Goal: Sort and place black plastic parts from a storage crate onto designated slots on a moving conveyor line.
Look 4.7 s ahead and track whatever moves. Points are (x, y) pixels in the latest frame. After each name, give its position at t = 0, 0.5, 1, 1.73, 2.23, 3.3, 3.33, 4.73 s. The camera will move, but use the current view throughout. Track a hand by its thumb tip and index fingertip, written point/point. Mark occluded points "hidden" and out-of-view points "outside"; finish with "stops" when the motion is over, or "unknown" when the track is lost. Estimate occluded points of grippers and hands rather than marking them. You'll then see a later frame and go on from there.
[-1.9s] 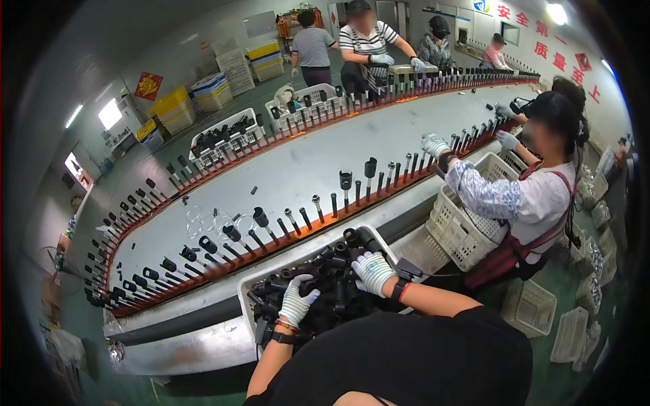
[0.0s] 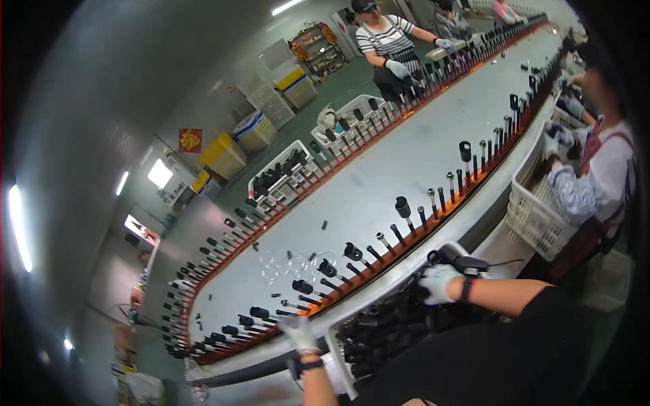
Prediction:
black plastic tube part: hidden hidden (424, 245) (393, 180) (423, 165) hidden hidden hidden
black plastic tube part: hidden (460, 246) (497, 218) (483, 122) (475, 118) hidden hidden hidden
black plastic tube part: hidden hidden hidden hidden hidden (535, 111) (536, 108) (477, 108)
left hand: (302, 319)/(286, 315) (412, 320)/(407, 302) (432, 245)/(419, 241) (396, 186)/(389, 184) (472, 179)/(459, 172) (532, 126)/(522, 124) (532, 123)/(523, 121) (503, 122)/(489, 117)
right hand: (424, 302)/(420, 286) (471, 260)/(466, 255) (507, 226)/(490, 216) (477, 124)/(476, 124) (474, 123)/(472, 121) (533, 153)/(529, 148) (533, 155)/(529, 151) (494, 74)/(493, 72)

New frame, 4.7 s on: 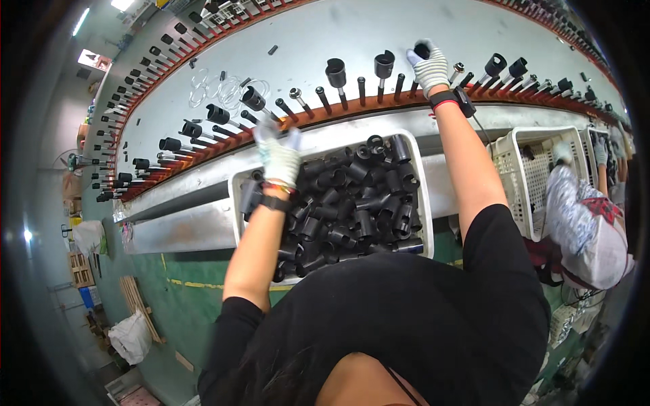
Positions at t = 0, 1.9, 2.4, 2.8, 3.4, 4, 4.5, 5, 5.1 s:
black plastic tube part: hidden (408, 167) (497, 194) (530, 107) (472, 63) (375, 74) stops
black plastic tube part: hidden hidden hidden hidden (357, 220) (402, 190) (515, 78) (451, 54) (447, 63)
left hand: (300, 131)/(275, 115) (383, 174)/(389, 147) (442, 197)/(468, 174) (381, 235)/(377, 209) (368, 235)/(366, 220) (397, 211)/(388, 191) (337, 232)/(326, 220) (373, 207)/(353, 188) (379, 208)/(363, 190)
right hand: (406, 49)/(414, 44) (386, 155)/(377, 141) (437, 205)/(432, 176) (518, 101)/(517, 99) (454, 61)/(462, 58) (402, 206)/(405, 181) (513, 67)/(519, 68) (441, 63)/(445, 50) (438, 78)/(452, 56)

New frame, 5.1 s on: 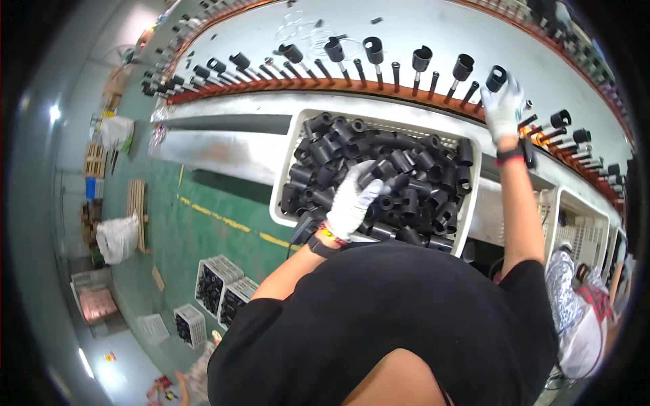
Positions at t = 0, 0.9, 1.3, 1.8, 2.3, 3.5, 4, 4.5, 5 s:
black plastic tube part: (497, 78) (412, 59) (412, 59) (412, 59) (412, 59) (412, 59) (412, 59) hidden hidden
black plastic tube part: (372, 175) (554, 139) (536, 107) (495, 83) (495, 83) (495, 83) (495, 83) (495, 83) hidden
black plastic tube part: hidden hidden hidden hidden (367, 171) (576, 137) (603, 168) stops
black plastic tube part: hidden hidden hidden hidden hidden (423, 223) (522, 237) (590, 209) (604, 160)
left hand: (381, 182)/(374, 162) (327, 192)/(311, 167) (325, 191)/(316, 173) (329, 183)/(327, 171) (358, 166)/(371, 162) (430, 214)/(431, 207) (527, 251)/(532, 224) (486, 255)/(490, 227) (491, 256)/(489, 231)
right hand: (483, 89)/(502, 73) (555, 130)/(557, 131) (525, 97)/(530, 98) (470, 113)/(490, 100) (363, 194)/(382, 157) (563, 127)/(570, 129) (525, 252)/(513, 230) (584, 207)/(584, 202) (600, 147)/(601, 150)

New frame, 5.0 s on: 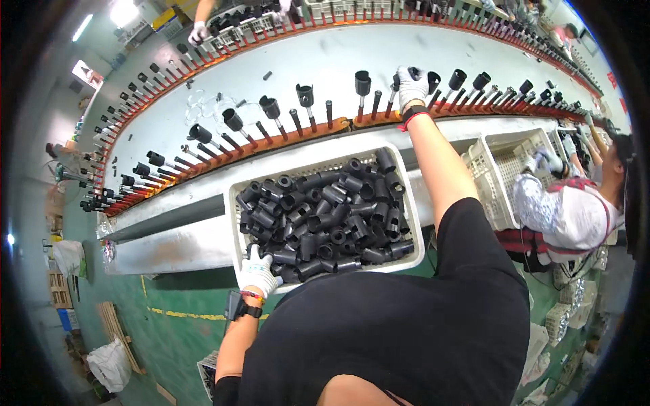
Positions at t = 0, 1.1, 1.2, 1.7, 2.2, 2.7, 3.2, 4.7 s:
black plastic tube part: (412, 74) (294, 97) (294, 97) (294, 97) (294, 97) (294, 97) hidden hidden
black plastic tube part: hidden (261, 238) (269, 237) (394, 155) (470, 82) (474, 82) (469, 84) hidden
black plastic tube part: hidden hidden hidden (303, 221) (317, 235) (384, 196) (437, 173) (515, 83)
left hand: (281, 280)/(269, 257) (274, 246)/(256, 223) (280, 248)/(261, 225) (319, 221)/(308, 216) (332, 235)/(319, 232) (399, 198)/(383, 194) (448, 176)/(437, 171) (493, 192)/(486, 197)
right hand: (400, 66)/(407, 67) (273, 247)/(265, 219) (282, 242)/(275, 222) (394, 166)/(380, 149) (460, 73)/(459, 76) (460, 75)/(459, 72) (468, 180)/(453, 170) (510, 82)/(509, 76)

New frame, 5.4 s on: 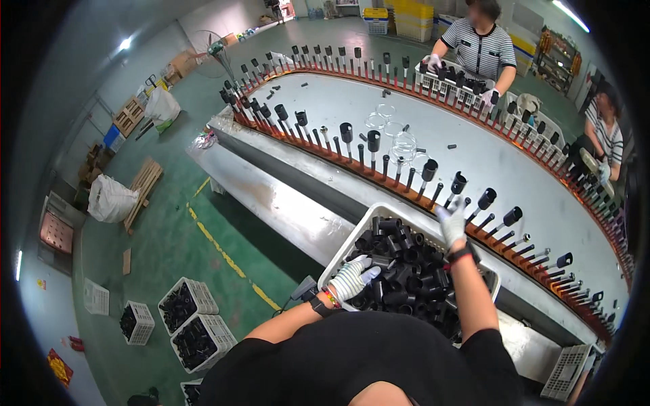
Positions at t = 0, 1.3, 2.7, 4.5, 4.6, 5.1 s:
black plastic tube part: (374, 264) (535, 224) hidden hidden hidden hidden
black plastic tube part: hidden hidden hidden (501, 288) (502, 287) (526, 272)
left hand: (378, 268)/(373, 264) (426, 291)/(429, 294) (538, 243)/(530, 226) (492, 296)/(493, 283) (491, 298)/(494, 283) (531, 280)/(525, 264)
right hand: (437, 207)/(456, 198) (529, 222)/(533, 220) (531, 307)/(525, 311) (498, 311)/(507, 292) stops

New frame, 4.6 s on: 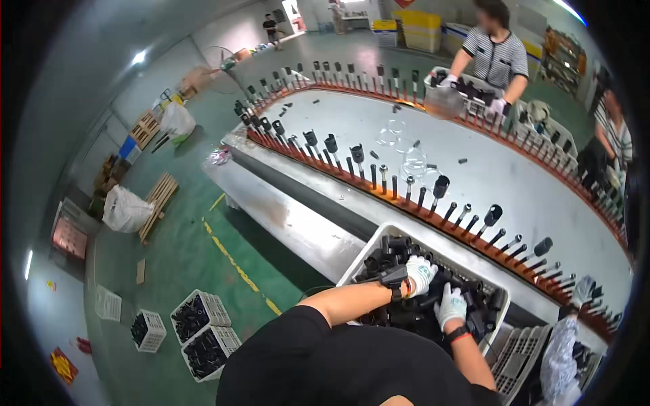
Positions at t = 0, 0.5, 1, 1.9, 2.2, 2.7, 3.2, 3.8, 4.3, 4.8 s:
black plastic tube part: (439, 276) (457, 255) (514, 225) hidden hidden hidden hidden hidden hidden hidden
black plastic tube part: hidden hidden hidden hidden (456, 306) (468, 288) (463, 210) (462, 182) (405, 167) (391, 170)
black plastic tube part: hidden hidden hidden hidden hidden (511, 324) (510, 371) (526, 315) (538, 229) (508, 232)
left hand: (425, 286)/(429, 271) (464, 263)/(458, 247) (518, 233)/(509, 214) (473, 200)/(469, 169) (461, 307)/(469, 286) (471, 290)/(470, 277) (471, 221)/(469, 212) (467, 199)/(461, 178) (418, 172)/(410, 161) (398, 179)/(383, 164)
right hand: (436, 304)/(449, 284) (433, 307)/(438, 283) (427, 310)/(435, 287) (436, 296)/(448, 278) (469, 297)/(484, 284) (508, 327)/(511, 310) (506, 373)/(513, 361) (526, 310)/(531, 304) (537, 220)/(537, 222) (503, 237)/(515, 228)

